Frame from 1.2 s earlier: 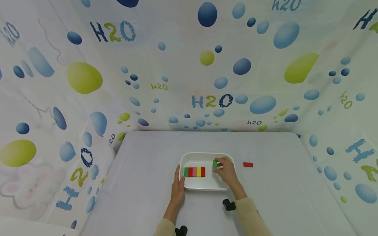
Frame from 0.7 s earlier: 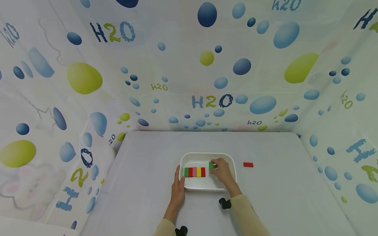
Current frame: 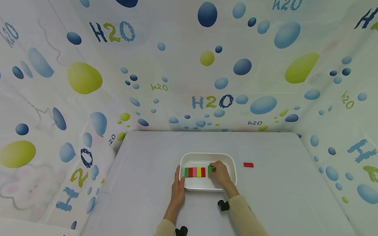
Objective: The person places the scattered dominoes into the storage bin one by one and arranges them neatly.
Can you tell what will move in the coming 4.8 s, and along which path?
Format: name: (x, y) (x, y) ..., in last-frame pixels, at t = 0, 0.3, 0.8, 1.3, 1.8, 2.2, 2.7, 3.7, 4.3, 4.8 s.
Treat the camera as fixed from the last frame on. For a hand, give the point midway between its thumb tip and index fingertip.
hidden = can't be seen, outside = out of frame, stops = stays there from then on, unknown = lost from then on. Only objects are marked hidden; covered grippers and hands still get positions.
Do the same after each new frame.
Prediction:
right hand: (205, 170) (204, 171) (203, 172) (202, 172) (201, 172) (201, 172) (202, 171) (246, 152) (246, 164) (245, 166)

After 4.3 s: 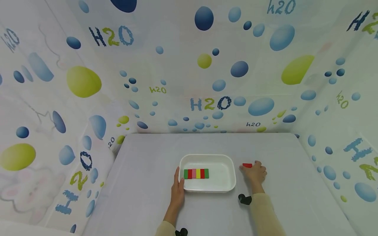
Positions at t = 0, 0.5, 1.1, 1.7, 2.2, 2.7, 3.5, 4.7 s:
red domino: (247, 165) (248, 165) (248, 165) (255, 167) (255, 164) (248, 153) (228, 156) (212, 171)
right hand: (245, 165) (244, 166) (244, 166) (252, 168) (251, 165) (244, 153) (224, 156) (208, 170)

